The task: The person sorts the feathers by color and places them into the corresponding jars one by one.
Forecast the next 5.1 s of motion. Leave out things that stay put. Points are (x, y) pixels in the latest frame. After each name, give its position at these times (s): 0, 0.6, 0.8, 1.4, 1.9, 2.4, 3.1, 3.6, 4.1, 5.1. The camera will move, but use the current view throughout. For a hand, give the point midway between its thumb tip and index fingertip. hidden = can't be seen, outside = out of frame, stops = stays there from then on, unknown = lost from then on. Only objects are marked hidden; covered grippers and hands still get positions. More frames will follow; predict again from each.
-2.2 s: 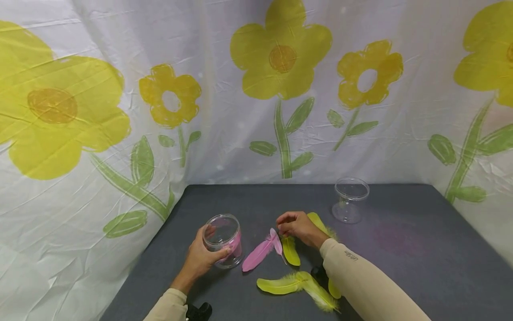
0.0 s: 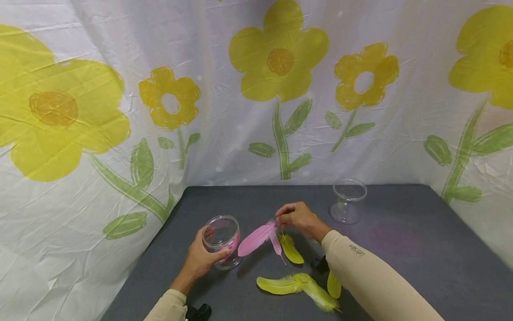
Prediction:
large pink feather: (256, 240) (250, 215) (245, 212) (233, 214) (226, 224) (229, 220) (228, 235) stops
right hand: (272, 218) (269, 196) (265, 193) (250, 193) (241, 201) (243, 198) (227, 211) (222, 216) (232, 203) (261, 204)

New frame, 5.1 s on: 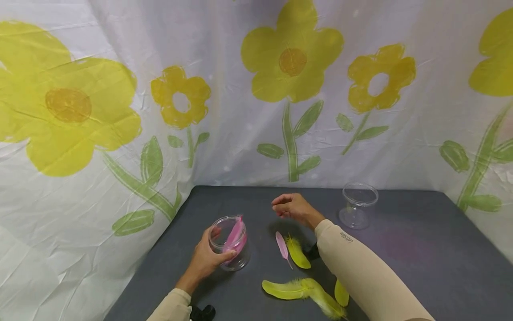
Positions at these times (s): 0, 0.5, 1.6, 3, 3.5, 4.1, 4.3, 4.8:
small pink feather: (282, 246) (282, 246) (286, 246) (295, 198) (282, 191) (255, 200) (248, 206) (236, 220)
right hand: (268, 206) (273, 220) (275, 231) (299, 183) (288, 175) (262, 184) (254, 190) (241, 202)

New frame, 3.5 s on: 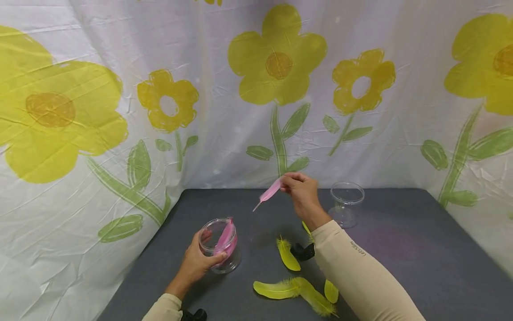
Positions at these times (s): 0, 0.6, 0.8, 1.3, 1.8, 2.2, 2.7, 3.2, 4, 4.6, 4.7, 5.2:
clear plastic jar: (220, 245) (219, 246) (219, 246) (219, 247) (219, 246) (219, 246) (220, 246) (219, 246) (221, 241) (230, 232) (231, 230) (236, 216)
large pink feather: (224, 237) (224, 237) (224, 237) (224, 237) hidden hidden hidden hidden (224, 238) (233, 227) (234, 225) (239, 213)
small pink feather: (270, 192) (244, 201) (237, 206) (227, 221) (223, 230) (222, 237) (221, 240) (219, 241) (221, 239) (230, 228) (231, 226) (237, 212)
right hand: (277, 176) (252, 186) (243, 192) (231, 204) (225, 212) (223, 218) (220, 223) (217, 221) (242, 215) (275, 211) (281, 210) (306, 211)

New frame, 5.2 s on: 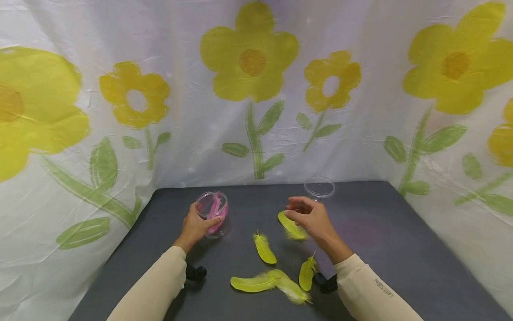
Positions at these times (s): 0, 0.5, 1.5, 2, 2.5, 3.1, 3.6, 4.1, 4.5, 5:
clear plastic jar: (212, 214) (216, 205) stops
clear plastic jar: (319, 194) (319, 194) (319, 194) (318, 197) (317, 198) (320, 205) (327, 216) (330, 226) stops
large pink feather: (216, 210) (218, 201) (219, 199) (219, 199) (219, 202) stops
small pink feather: (213, 210) (216, 201) (217, 200) (217, 200) (216, 203) stops
left hand: (205, 209) (209, 200) (211, 198) (211, 198) (203, 204) (189, 223) (218, 218) (242, 224) (250, 226) (251, 227)
right hand: (281, 206) (297, 206) (328, 188) (317, 188) (315, 189) (319, 193) (327, 206) (330, 217) stops

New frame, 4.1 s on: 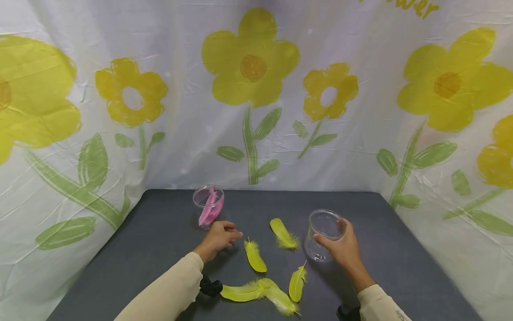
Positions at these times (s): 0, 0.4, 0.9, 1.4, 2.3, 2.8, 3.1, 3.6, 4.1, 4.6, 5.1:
yellow feather: (254, 256) (254, 256) (254, 256) (254, 257) (255, 258) (255, 258) (255, 258) (255, 258) (264, 247) (272, 214) (295, 214)
left hand: (234, 229) (242, 232) (243, 232) (247, 235) (248, 234) (250, 233) (250, 234) (250, 235) (246, 225) (247, 198) (268, 196)

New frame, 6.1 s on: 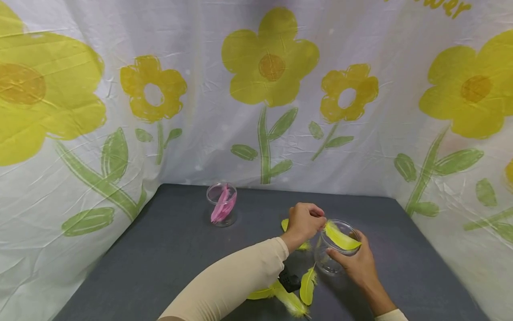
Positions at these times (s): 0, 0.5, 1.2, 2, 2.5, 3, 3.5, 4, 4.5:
yellow feather: (341, 238) (335, 245) (328, 255) stops
yellow feather: (259, 293) (259, 293) (259, 293) (259, 293) (259, 293) (259, 293) (251, 293) (250, 289) (245, 262)
left hand: (321, 218) (330, 227) (314, 219) (252, 231) (227, 258) (230, 274) (230, 281) (230, 275) (234, 245)

